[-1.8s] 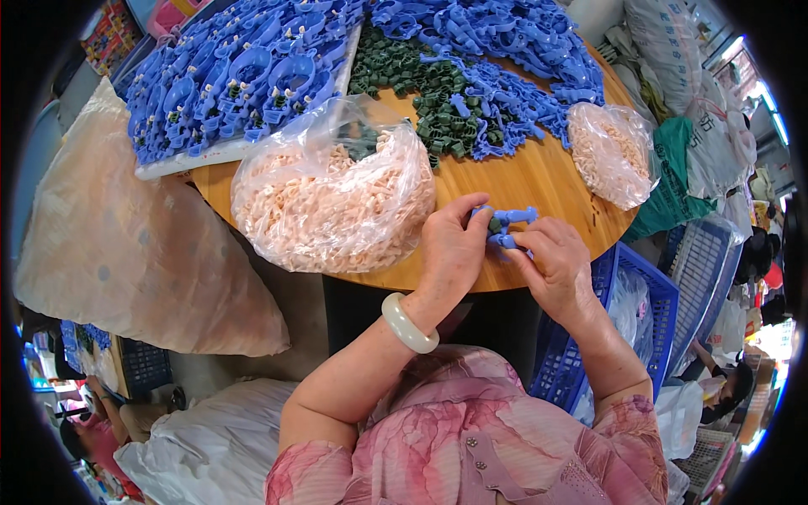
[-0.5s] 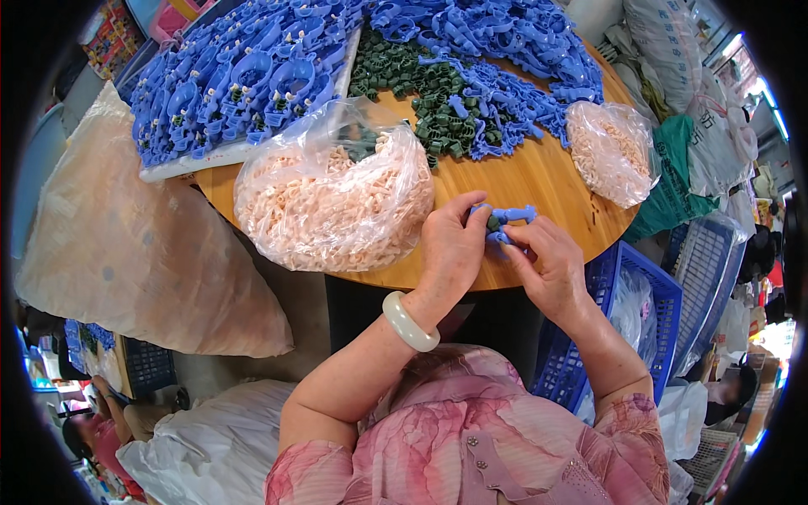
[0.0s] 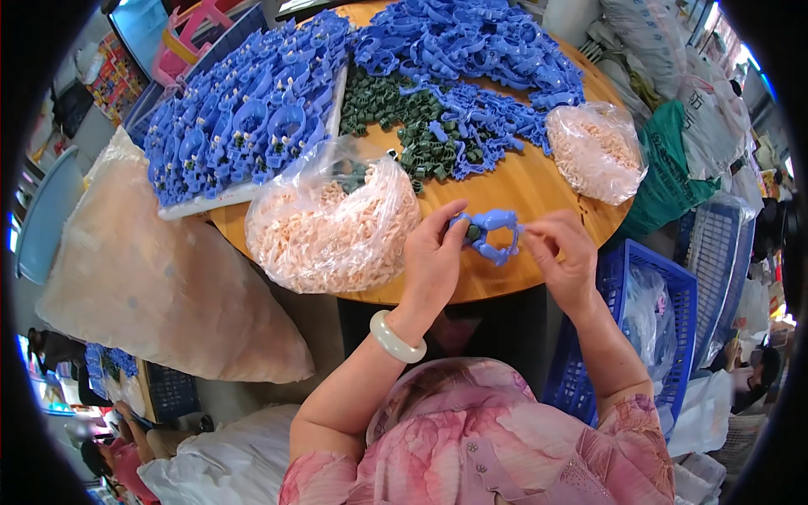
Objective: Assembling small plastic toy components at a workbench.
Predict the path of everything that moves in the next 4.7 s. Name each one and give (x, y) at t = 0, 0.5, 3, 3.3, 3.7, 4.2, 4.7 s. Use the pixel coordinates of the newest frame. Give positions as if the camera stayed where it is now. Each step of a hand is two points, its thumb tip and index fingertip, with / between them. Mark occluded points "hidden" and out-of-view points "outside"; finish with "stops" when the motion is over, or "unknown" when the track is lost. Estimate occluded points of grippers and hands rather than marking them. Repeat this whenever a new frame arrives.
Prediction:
left hand: (462, 222)/(463, 205) (467, 227)/(471, 196) (167, 96)/(164, 101) (141, 109)/(139, 112) (130, 195)/(132, 191) (242, 290)/(251, 286) (317, 350)/(324, 347)
right hand: (521, 245)/(526, 225) (515, 231)/(520, 205) (524, 210)/(520, 207) (527, 210)/(522, 208) (532, 199)/(527, 194) (543, 178)/(538, 172) (541, 177)/(535, 171)

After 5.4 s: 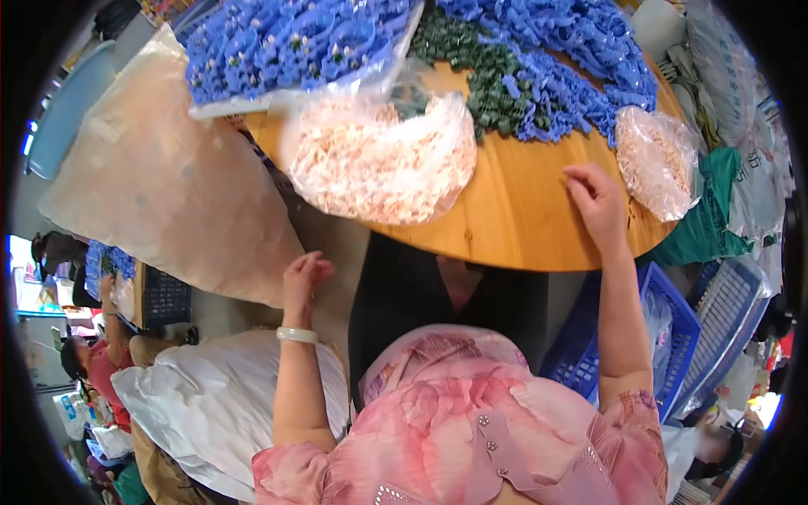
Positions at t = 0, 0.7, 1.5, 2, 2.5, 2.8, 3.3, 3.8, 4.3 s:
blue bear-shaped toy shell with green insert: hidden hidden hidden hidden (183, 33) hidden hidden hidden (256, 60)
left hand: (310, 257)/(318, 255) (266, 229)/(280, 226) outside (205, 31)/(206, 21) (183, 61)/(184, 50) outside (255, 66)/(264, 60) (267, 76)/(274, 72) (233, 53)/(240, 48)
right hand: (570, 183)/(567, 176) (554, 205)/(550, 198) (565, 218)/(571, 190) (578, 215)/(578, 193) (598, 212)/(596, 181) (619, 241)/(621, 206) (574, 247)/(578, 214) (579, 278)/(588, 236) (573, 277)/(587, 237)

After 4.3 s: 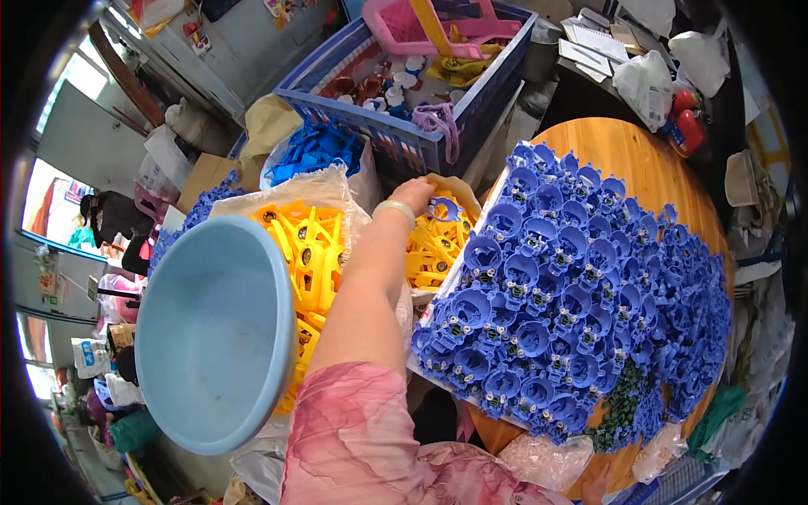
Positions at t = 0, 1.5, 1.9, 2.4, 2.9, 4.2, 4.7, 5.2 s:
blue bear-shaped toy shell with green insert: (441, 210) (578, 364) (548, 354) (530, 345) (558, 371) (591, 422) (609, 402) (619, 414)
left hand: (423, 203)/(431, 195) (547, 382)/(570, 349) (507, 375)/(521, 350) (501, 356)/(523, 350) (530, 386)/(546, 381) (583, 433)/(592, 422) (618, 419)/(625, 411) (622, 430)/(624, 428)
right hand: (587, 479)/(607, 460) (589, 345)/(582, 338) (549, 338)/(542, 339) (560, 305)/(545, 340) (567, 380)/(569, 358) (608, 432)/(609, 413) (635, 432)/(639, 424) (634, 428)/(639, 422)

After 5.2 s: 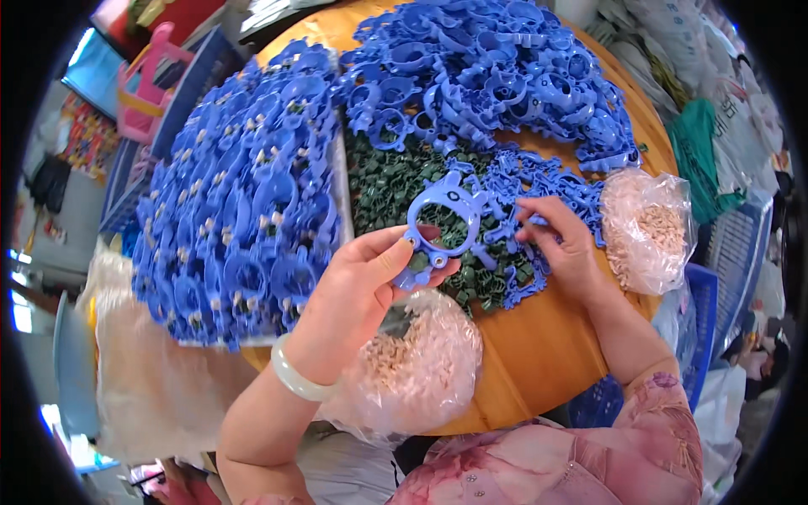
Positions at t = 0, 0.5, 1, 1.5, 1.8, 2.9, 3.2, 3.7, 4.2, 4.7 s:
blue bear-shaped toy shell with green insert: (442, 225) (539, 366) (558, 353) (547, 344) (541, 347) (561, 366) (561, 369) (550, 364) stops
small blue toy arm: hidden hidden (586, 345) (553, 364) (541, 368) hidden hidden hidden hidden hidden
left hand: (409, 235)/(437, 231) (519, 386)/(532, 361) (539, 369)/(553, 353) (523, 352)/(536, 340) (522, 353)/(535, 343) (540, 386)/(557, 375) (539, 392)/(550, 378) (515, 377)/(516, 356) (521, 379)/(519, 368) (521, 380)/(521, 371)
right hand: (532, 227)/(521, 210) (590, 338)/(577, 333) (580, 354)/(575, 349) (562, 363)/(559, 360) (553, 364)/(550, 361) (569, 381)/(573, 353) (569, 385)/(574, 369) (569, 375)/(572, 368) (560, 385)/(555, 380) (551, 387)/(548, 382)

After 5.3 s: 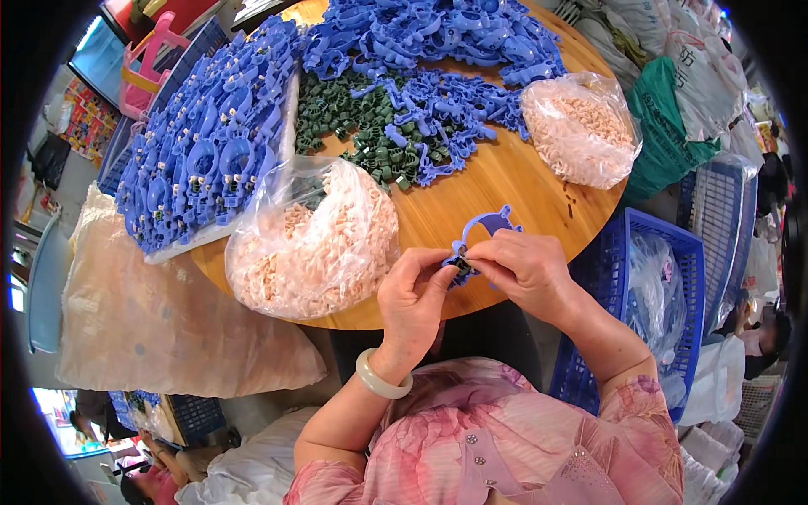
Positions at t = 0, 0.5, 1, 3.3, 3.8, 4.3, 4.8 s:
blue bear-shaped toy shell with green insert: (481, 240) (481, 249) (486, 248) (465, 270) (463, 270) (465, 274) (477, 290)
small blue toy arm: hidden (531, 267) (532, 266) hidden (517, 318) (513, 317) (530, 295)
left hand: (449, 268)/(448, 257) (443, 267)/(445, 256) (449, 278)/(444, 259) (452, 291)/(446, 227) (443, 288)/(445, 225) (440, 284)/(447, 230) (439, 271)/(468, 231)
right hand: (477, 264)/(473, 257) (517, 234)/(512, 219) (514, 224)/(514, 225) (492, 290)/(494, 283) (496, 294)/(495, 284) (492, 299)/(490, 289) (492, 259)/(492, 256)

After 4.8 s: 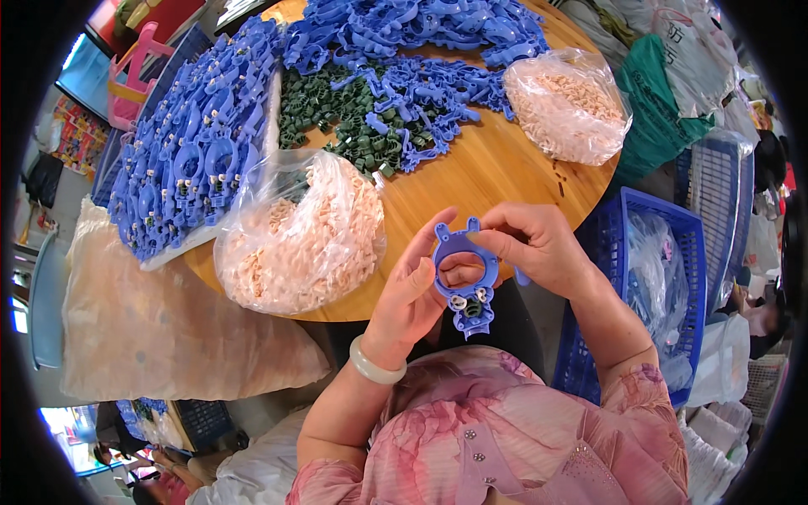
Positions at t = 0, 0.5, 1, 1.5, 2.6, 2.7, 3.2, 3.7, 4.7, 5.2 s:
blue bear-shaped toy shell with green insert: (465, 274) (472, 254) (471, 243) (442, 238) (457, 252) (459, 253) (460, 254) (466, 256) (449, 244) (449, 239)
small blue toy arm: hidden hidden hidden hidden (458, 237) (457, 238) (457, 235) (457, 238) (445, 225) (448, 219)
small blue toy arm: (521, 276) (521, 266) (518, 263) (504, 227) hidden hidden hidden hidden (491, 200) (494, 238)
left hand: (422, 255)/(454, 214) (472, 322)/(477, 279) (470, 305)/(493, 276) (397, 239)/(397, 220) (422, 247)/(423, 230) (422, 246)/(425, 227) (423, 239)/(426, 223) (430, 238)/(431, 223) (406, 236)/(410, 220) (408, 230)/(409, 215)
right hand: (478, 240)/(479, 238) (490, 223)/(499, 229) (488, 221)/(500, 228) (494, 201)/(487, 203) (469, 238)/(466, 236) (468, 238)/(465, 236) (469, 243)/(460, 228) (474, 244)/(465, 230) (495, 202)/(488, 177) (498, 242)/(492, 221)

